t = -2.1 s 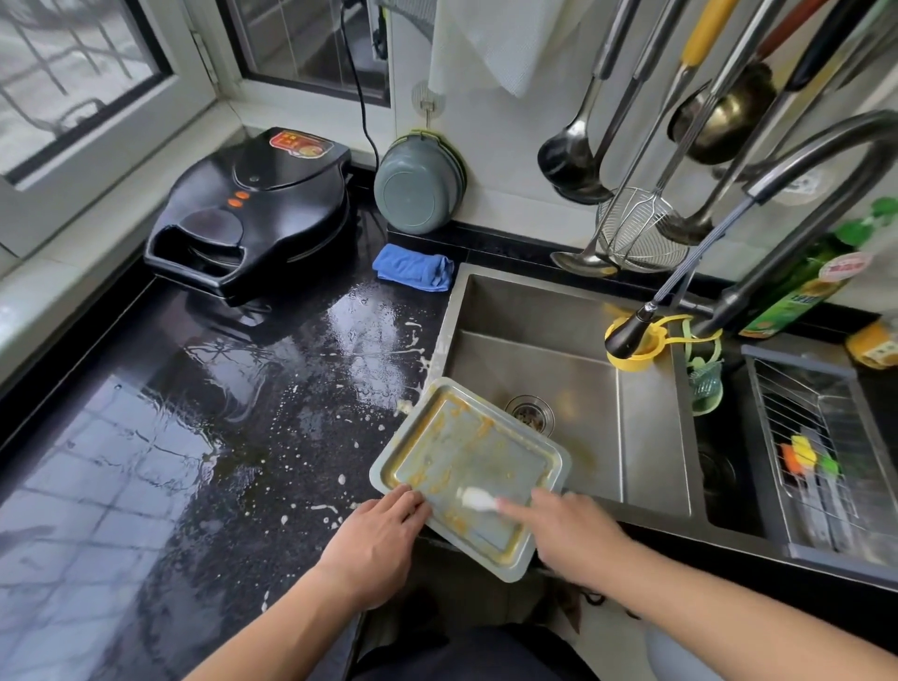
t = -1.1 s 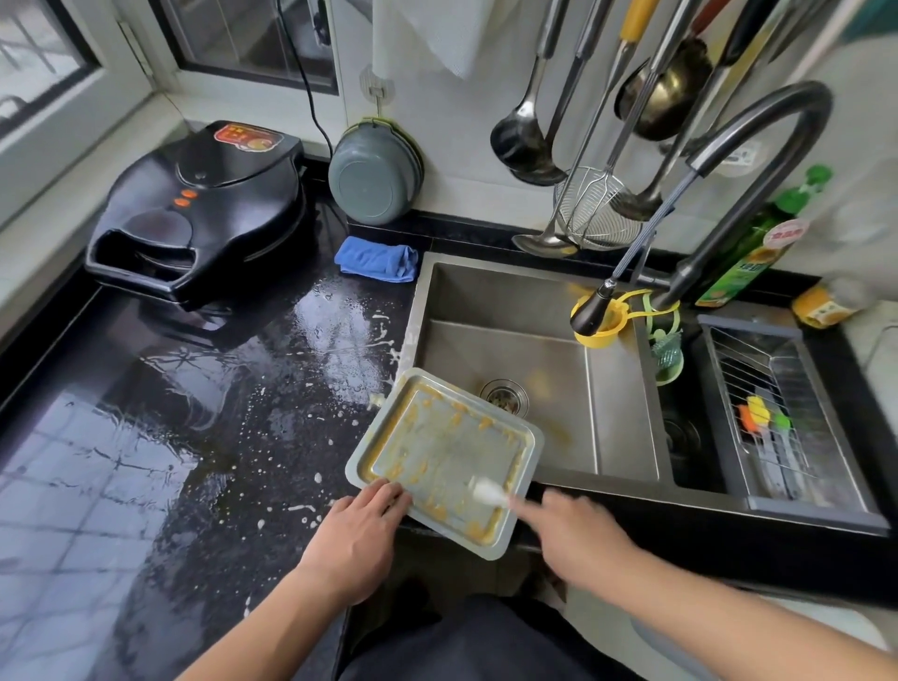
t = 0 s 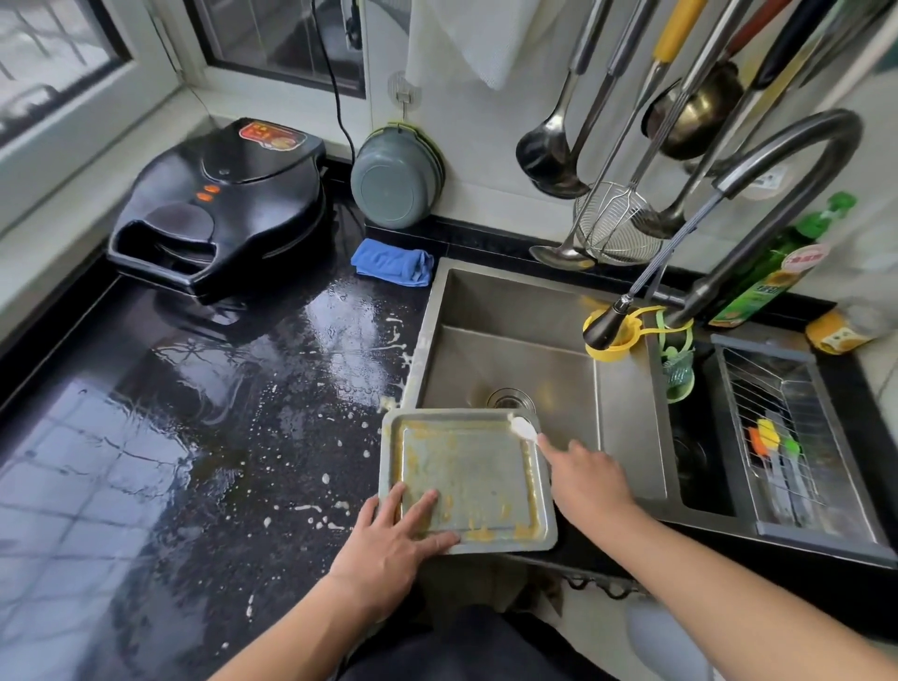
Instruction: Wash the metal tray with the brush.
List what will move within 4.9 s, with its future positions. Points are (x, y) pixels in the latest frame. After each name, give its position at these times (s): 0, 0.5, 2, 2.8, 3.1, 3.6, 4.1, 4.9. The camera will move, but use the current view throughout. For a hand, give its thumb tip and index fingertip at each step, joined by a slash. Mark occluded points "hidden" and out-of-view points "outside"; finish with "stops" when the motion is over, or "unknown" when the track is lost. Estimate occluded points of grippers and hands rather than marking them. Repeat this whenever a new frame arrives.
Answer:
rectangular metal tray: (467, 479) (466, 479) (475, 485) (474, 451) (476, 451) (469, 450) (480, 415) (464, 442)
white dish brush: (537, 441) (547, 541) (588, 522) (539, 534) (518, 558) (587, 483) (616, 422) (464, 402)
left hand: (410, 560)/(450, 546) (420, 551)/(464, 524) (426, 580)/(450, 527) (461, 535)/(462, 515) (451, 539)/(471, 490) (419, 561)/(454, 505) (423, 427)/(434, 443) (416, 437)/(433, 419)
right hand: (572, 467)/(542, 426) (593, 568)/(547, 520) (638, 530)/(589, 497) (577, 562)/(546, 515) (561, 588)/(521, 537) (602, 508)/(590, 473) (623, 451)/(619, 416) (491, 408)/(458, 388)

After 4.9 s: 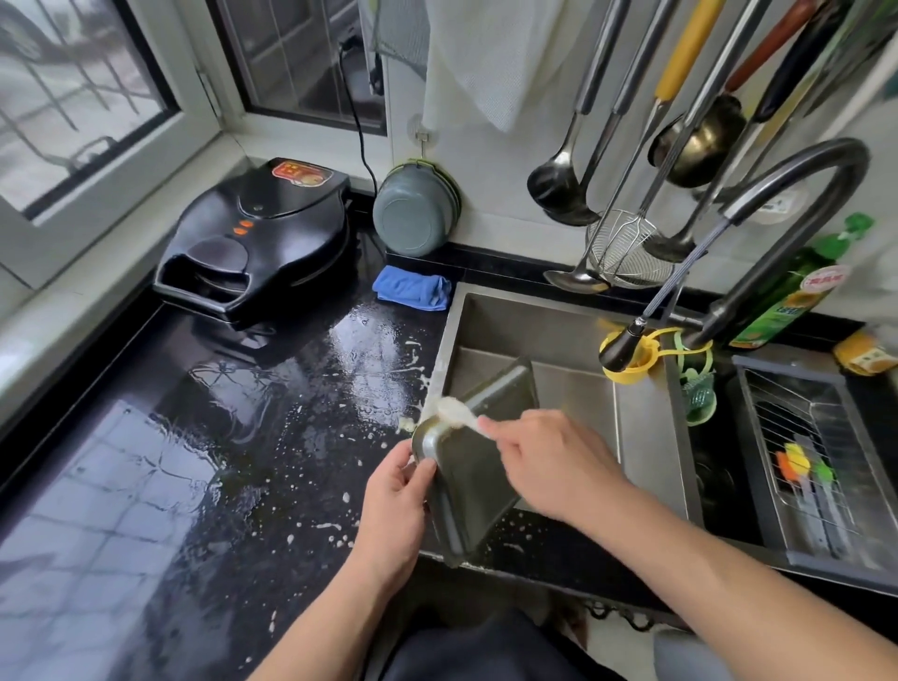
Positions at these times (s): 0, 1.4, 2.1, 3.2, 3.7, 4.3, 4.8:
rectangular metal tray: (477, 463) (478, 396) (452, 417) (513, 389) (493, 389) (517, 401) (534, 401)
white dish brush: (477, 424) (457, 443) (542, 468) (594, 381) (611, 338) (598, 458) (588, 465)
left hand: (431, 458)/(448, 440) (426, 412)/(437, 397) (380, 431)/(391, 419) (446, 436)/(454, 418) (411, 433)/(429, 418) (426, 435)/(450, 426) (444, 428)/(469, 422)
right hand: (503, 430)/(471, 410) (491, 482)/(461, 442) (570, 494)/(547, 456) (613, 396)/(587, 375) (630, 358)/(608, 334) (626, 466)/(589, 441) (621, 476)/(576, 451)

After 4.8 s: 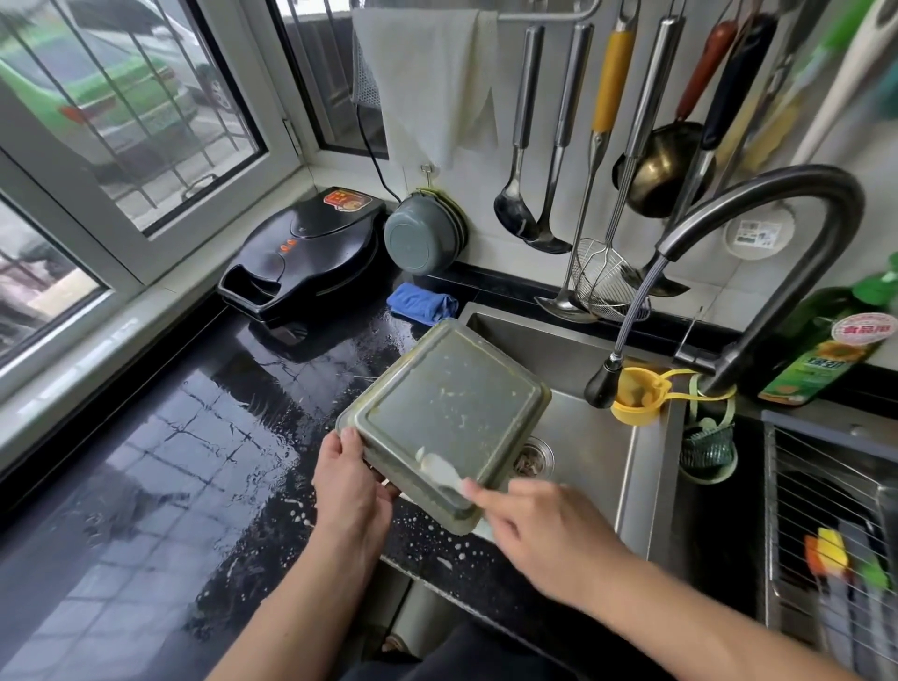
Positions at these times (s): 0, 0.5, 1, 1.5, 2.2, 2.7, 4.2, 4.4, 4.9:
rectangular metal tray: (446, 418) (454, 435) (466, 444) (455, 443) (439, 439) (439, 447) (428, 431) (418, 429) (405, 427)
white dish brush: (460, 486) (486, 426) (484, 412) (479, 397) (519, 362) (512, 366) (493, 422) (506, 430) (504, 458)
left hand: (352, 428)/(372, 427) (367, 435)/(384, 434) (384, 440)/(399, 447) (379, 440)/(400, 443) (338, 436)/(361, 434) (340, 415)/(365, 425) (325, 427)/(343, 427) (315, 435)/(334, 429) (309, 447)/(321, 441)
right hand: (488, 503)/(456, 470) (508, 438)/(486, 411) (498, 427)/(476, 398) (494, 412)/(474, 384) (533, 385)/(520, 352) (522, 380)/(508, 357) (520, 442)/(501, 407) (529, 457)/(510, 420) (528, 485)/(509, 446)

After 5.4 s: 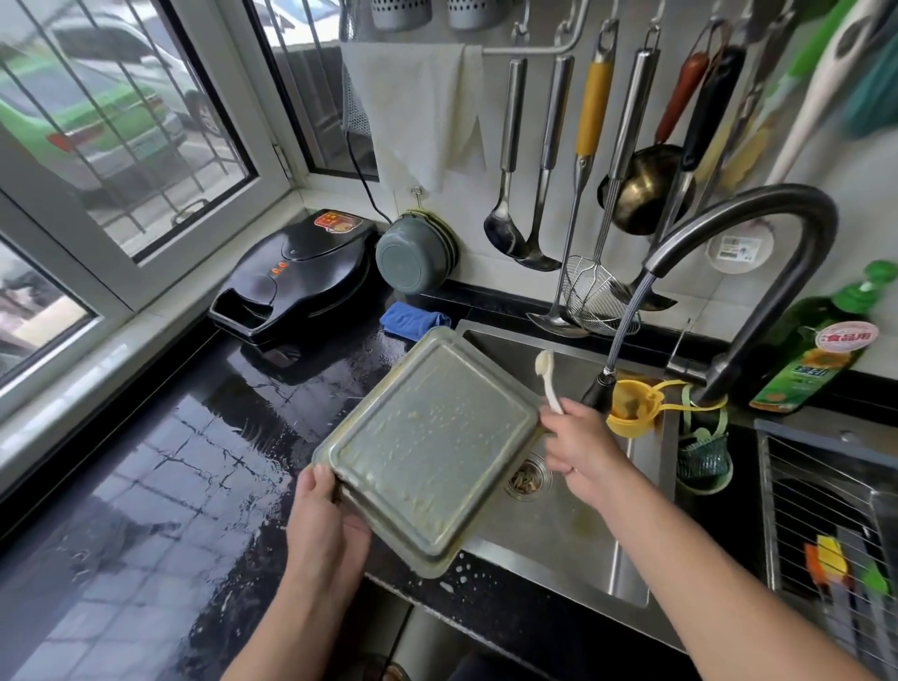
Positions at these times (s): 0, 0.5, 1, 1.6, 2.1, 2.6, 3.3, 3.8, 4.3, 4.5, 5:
rectangular metal tray: (431, 445) (473, 468) (457, 434) (470, 422) (469, 422) (466, 421) (463, 455) (458, 411) (476, 408) (451, 407) (441, 440)
white dish brush: (551, 395) (536, 330) (481, 391) (517, 374) (507, 372) (460, 406) (452, 405) (443, 447) (454, 460) (504, 486) (554, 464)
left hand: (333, 466)/(341, 463) (436, 456)/(443, 437) (449, 458)/(458, 452) (455, 468)/(462, 478) (459, 455)/(462, 464) (457, 450)/(457, 459) (464, 453)/(468, 432) (387, 402)/(450, 392) (380, 410)/(428, 397) (349, 414)/(390, 399) (333, 445)/(377, 432)
right hand: (541, 414)/(533, 408) (536, 346)/(524, 357) (498, 405)/(479, 372) (526, 394)/(498, 369) (518, 390)/(497, 385) (471, 424)/(450, 390) (473, 425)/(448, 389) (472, 474)/(436, 439) (494, 483)/(454, 460) (545, 509)/(506, 474) (569, 487)/(547, 456)

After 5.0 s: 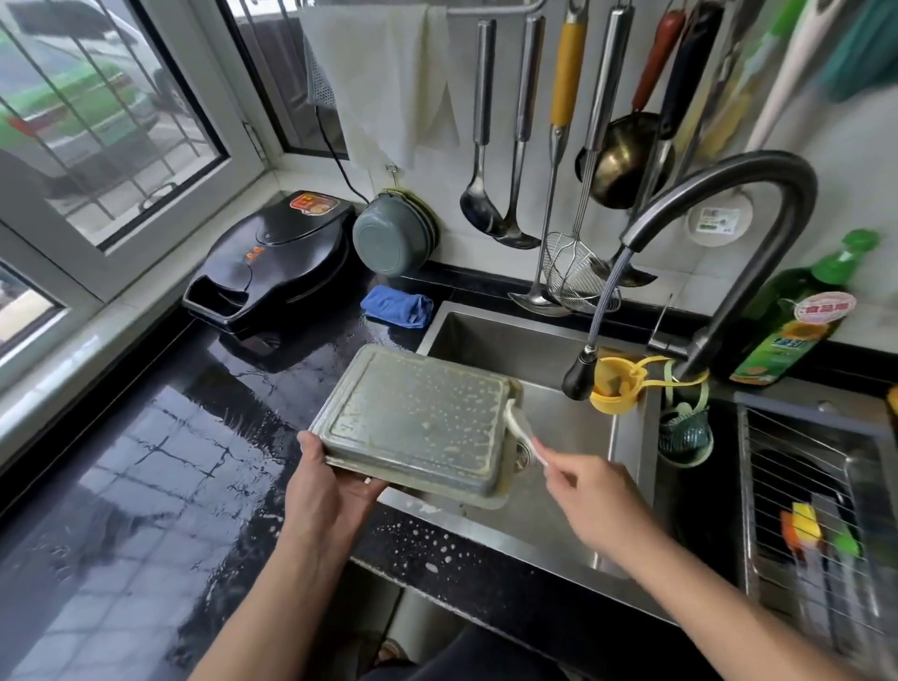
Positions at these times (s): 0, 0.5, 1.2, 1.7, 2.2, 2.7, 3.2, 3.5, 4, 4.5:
rectangular metal tray: (420, 423) (435, 431) (444, 435) (460, 421) (410, 416) (433, 435) (429, 438) (431, 433) (434, 406) (402, 414)
white dish brush: (532, 442) (540, 401) (507, 464) (421, 450) (501, 468) (546, 419) (471, 361) (461, 381) (511, 382) (539, 444)
left hand: (307, 431)/(354, 416) (328, 443)/(372, 424) (345, 445)/(390, 429) (366, 442)/(411, 427) (325, 450)/(365, 424) (328, 439)/(355, 430) (344, 425)/(364, 417) (352, 421)/(370, 413) (333, 416)/(358, 400) (299, 424)/(326, 408)
right hand: (547, 464)/(525, 435) (550, 412)/(534, 389) (524, 488)/(501, 457) (439, 478)/(418, 440) (509, 491)/(498, 451) (559, 433)/(547, 407) (487, 390)/(474, 354) (483, 404)/(469, 368) (520, 405)/(508, 371) (548, 451)/(534, 426)

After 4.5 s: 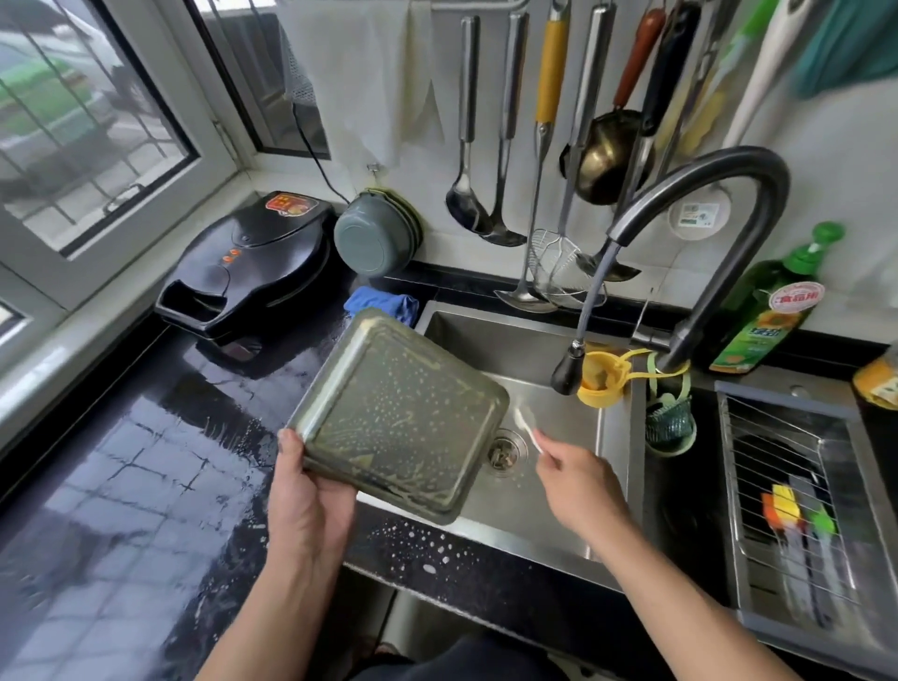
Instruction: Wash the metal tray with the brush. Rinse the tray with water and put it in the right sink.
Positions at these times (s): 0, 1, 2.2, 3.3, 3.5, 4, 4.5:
rectangular metal tray: (398, 416) (158, 471) (513, 411) (491, 413) (494, 417) (500, 431) (503, 433)
white dish brush: (535, 440) (326, 456) stops
pull-out faucet spray head: (568, 369) (568, 369) (568, 369) (579, 326) (573, 401) (524, 375) (520, 345)
thin metal faucet lever: (644, 307) hidden (633, 307) (615, 317) stops
left hand: (292, 430)/(321, 412) (41, 537)/(84, 507) (489, 405)/(490, 402) (467, 450)/(470, 447) (472, 458)/(481, 440) (467, 474)/(471, 449) (463, 478)/(465, 454)
right hand: (545, 446)/(529, 422) (338, 486)/(339, 484) (625, 346)/(637, 310) (554, 314)/(577, 307) (548, 386)/(566, 377) (508, 373)/(527, 368) (505, 345)/(521, 339)

